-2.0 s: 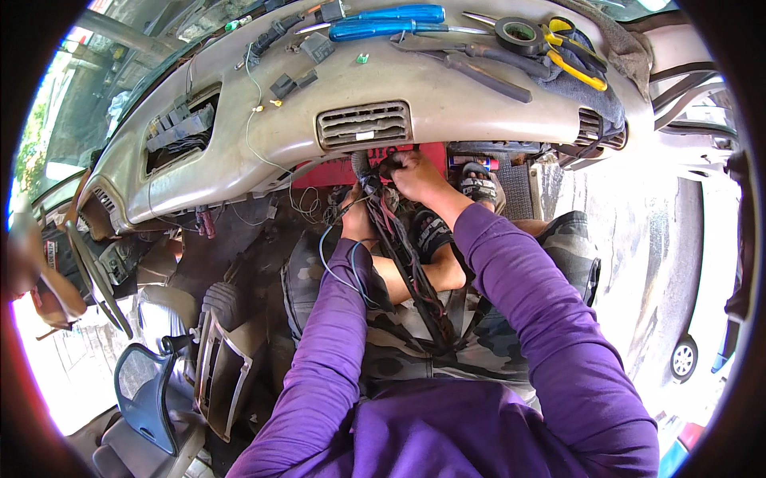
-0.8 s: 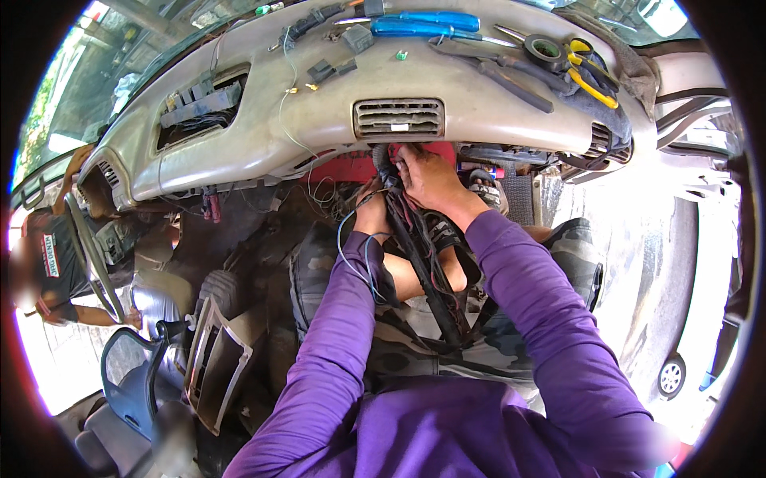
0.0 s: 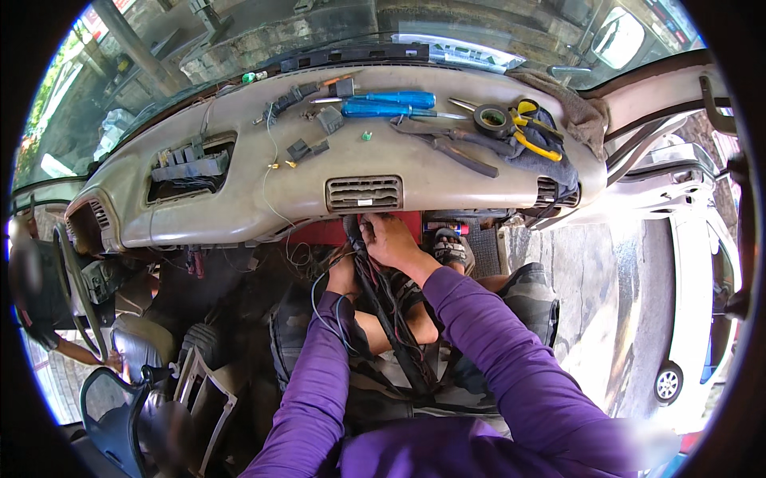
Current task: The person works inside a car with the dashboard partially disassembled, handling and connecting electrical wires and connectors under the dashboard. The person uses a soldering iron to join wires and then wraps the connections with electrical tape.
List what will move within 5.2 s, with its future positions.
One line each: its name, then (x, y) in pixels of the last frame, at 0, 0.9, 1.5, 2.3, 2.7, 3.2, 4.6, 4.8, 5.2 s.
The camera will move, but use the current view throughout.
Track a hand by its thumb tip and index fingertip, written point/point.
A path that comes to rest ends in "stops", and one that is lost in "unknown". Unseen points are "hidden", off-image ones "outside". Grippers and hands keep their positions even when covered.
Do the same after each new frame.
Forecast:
dark gray pliers: (443, 142) (450, 137) (462, 218) (404, 225) (400, 229) (398, 234) (416, 261) (444, 189) (443, 147)
black wiring harness bundle: (385, 305) (394, 291) (394, 297) (390, 298) (384, 303) (379, 305) (384, 306) (387, 295) (389, 297)
left hand: (370, 258)/(365, 241) (352, 230)/(367, 228) (353, 228)/(372, 234) (346, 227)/(365, 230) (341, 229)/(365, 238) (336, 231)/(363, 243) (342, 233)/(366, 247) (342, 228)/(367, 236) (347, 224)/(373, 234)
right hand: (370, 227)/(372, 220) (457, 155)/(471, 140) (450, 241)/(461, 221) (443, 242)/(424, 218) (440, 246)/(419, 225) (431, 254)/(420, 237) (434, 278)/(442, 265) (457, 220)/(471, 206) (426, 211)/(433, 207)

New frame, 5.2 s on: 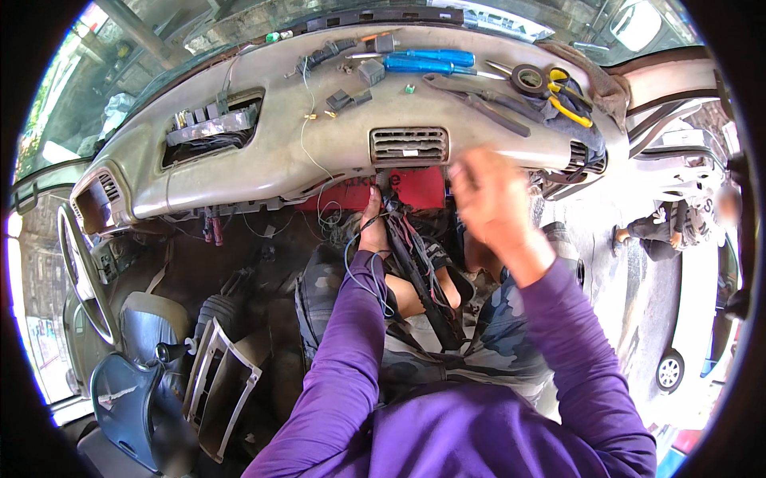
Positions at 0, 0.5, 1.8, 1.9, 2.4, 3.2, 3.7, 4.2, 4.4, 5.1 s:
black wiring harness bundle: (413, 261) (412, 264) (422, 256) (427, 255) (422, 251) (430, 253) (424, 251) (420, 253) stops
left hand: (368, 185)/(394, 196) (368, 188)/(394, 187) (377, 197)/(389, 192) (382, 195)/(394, 190) (386, 193)/(389, 193) (392, 190)/(394, 186) (400, 201)/(384, 185) (381, 200)/(377, 199) (380, 202)/(375, 198) (373, 203)/(378, 200)
right hand: (460, 166)/(467, 163) (399, 195)/(401, 191) (400, 193)/(400, 188) (403, 189)/(404, 182) (401, 203)/(408, 198) (400, 205)/(410, 205) (399, 202)/(409, 198) (403, 207)/(388, 185) (398, 207)/(390, 192) (397, 196)/(404, 191)

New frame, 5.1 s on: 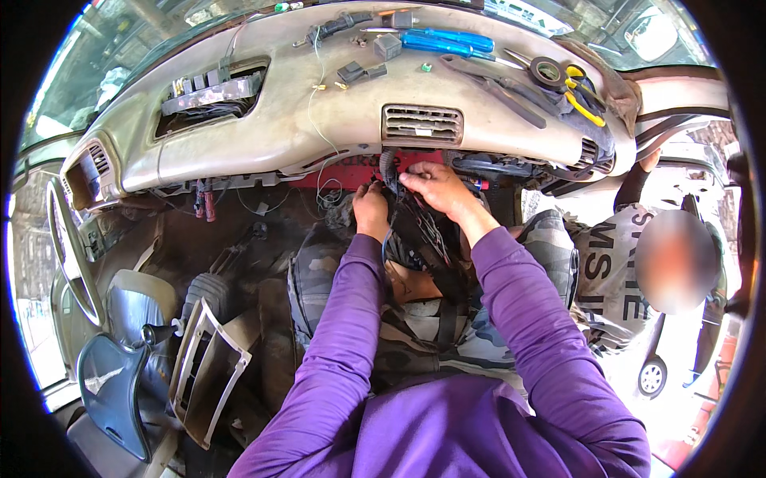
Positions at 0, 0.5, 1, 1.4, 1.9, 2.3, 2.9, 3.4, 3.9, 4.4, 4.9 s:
left hand: (375, 183)/(380, 181) (375, 175)/(392, 174) (367, 176)/(385, 179) (377, 173)/(391, 186) (391, 194)/(392, 187) (393, 206)/(399, 178) (397, 202)/(379, 165) (388, 203)/(358, 173) (390, 201)/(352, 174) (389, 190)/(392, 181) (388, 187)/(396, 173)
right hand: (402, 178)/(409, 173) (416, 177)/(415, 172) (406, 189)/(406, 186) (405, 220)/(410, 187) (408, 193)/(408, 181) (411, 193)/(409, 170) (405, 174)/(409, 174) (420, 173)/(415, 162) (435, 177)/(435, 175) (434, 169)/(433, 160) (396, 183)/(408, 171)

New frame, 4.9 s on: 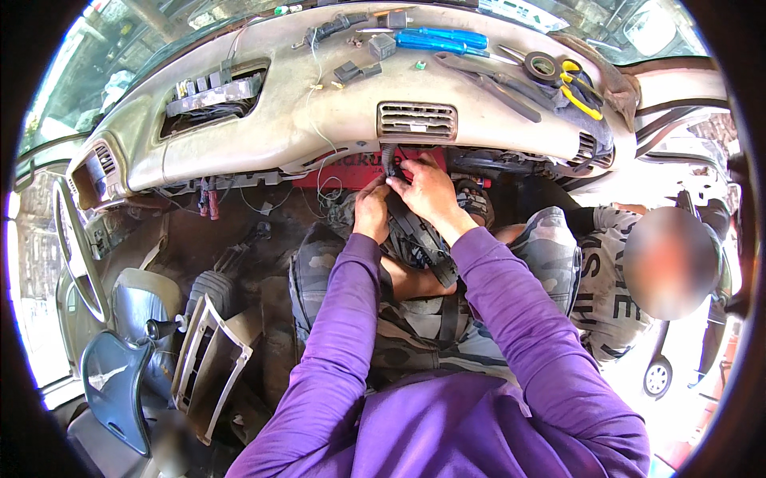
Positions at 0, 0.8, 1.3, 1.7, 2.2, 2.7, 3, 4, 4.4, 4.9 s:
left hand: (386, 186)/(394, 172) (379, 179)/(390, 171) (382, 188)/(391, 183) (383, 173)/(389, 164) (377, 173)/(392, 170) (376, 187)/(387, 185) (390, 187)/(402, 184) (380, 176)/(383, 167) (374, 172)/(383, 168) (396, 197)/(395, 194)
right hand: (394, 182)/(405, 169) (410, 170)/(426, 157) (403, 192)/(390, 173) (416, 172)/(420, 170) (421, 177)/(426, 172) (395, 178)/(400, 175) (403, 165)/(402, 167) (401, 174)/(416, 169) (412, 163)/(418, 156) (392, 163)/(395, 174)

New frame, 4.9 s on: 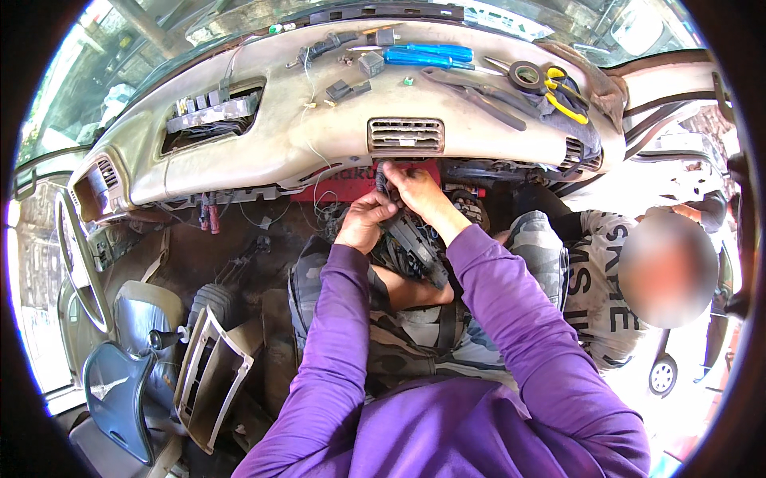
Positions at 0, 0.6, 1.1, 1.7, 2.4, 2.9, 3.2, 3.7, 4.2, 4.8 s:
black wiring harness bundle: (410, 235) (412, 230) (389, 229) (401, 238) (400, 243) (410, 230) (412, 230) (424, 228) (417, 231) (410, 237)
left hand: (391, 208)/(389, 205) (376, 185)/(381, 171) (375, 179)/(378, 173) (388, 167)/(385, 172) (396, 164)/(388, 174) (386, 159)/(388, 160) (388, 179)/(389, 171) (383, 184)/(386, 166) (377, 179)/(379, 167) (380, 184)/(381, 173)
right hand: (386, 175)/(390, 186) (396, 175)/(396, 198) (383, 181)/(386, 178) (389, 181)/(395, 186) (387, 237)/(391, 242) (459, 198)/(457, 185) (414, 202)/(416, 184) (408, 197)/(411, 180) (406, 177)/(408, 173) (393, 193)/(400, 178)

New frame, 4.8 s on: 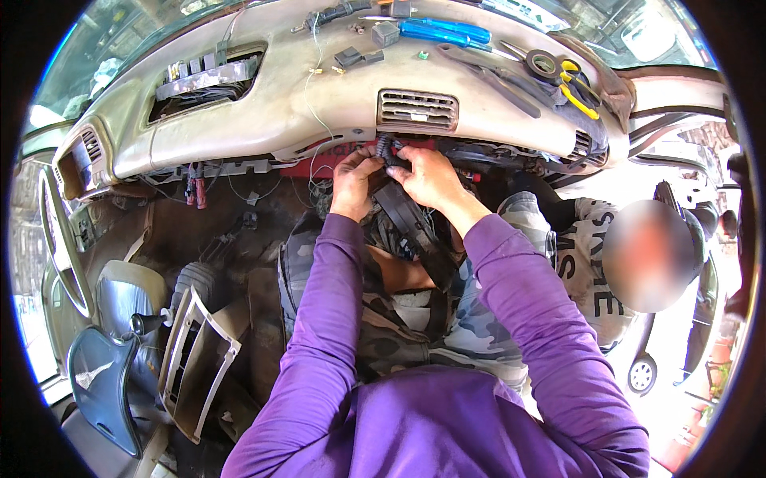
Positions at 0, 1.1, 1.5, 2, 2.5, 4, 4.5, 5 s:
black wiring harness bundle: (407, 217) (397, 239) (406, 236) (407, 235) (402, 239) (400, 239) (413, 237) (421, 225)
left hand: (379, 160)/(380, 150) (362, 159)/(377, 159) (375, 155)/(390, 156) (366, 164)/(377, 156) (372, 157)/(386, 153) (372, 159)/(378, 154) (379, 157)/(382, 151) (385, 172)/(384, 154)
right hand: (393, 171)/(400, 155) (393, 156)/(400, 156) (401, 154)/(407, 153) (382, 158)/(392, 155) (397, 151)/(402, 152) (398, 150)/(406, 148) (403, 173)/(406, 164) (399, 171)/(407, 166)

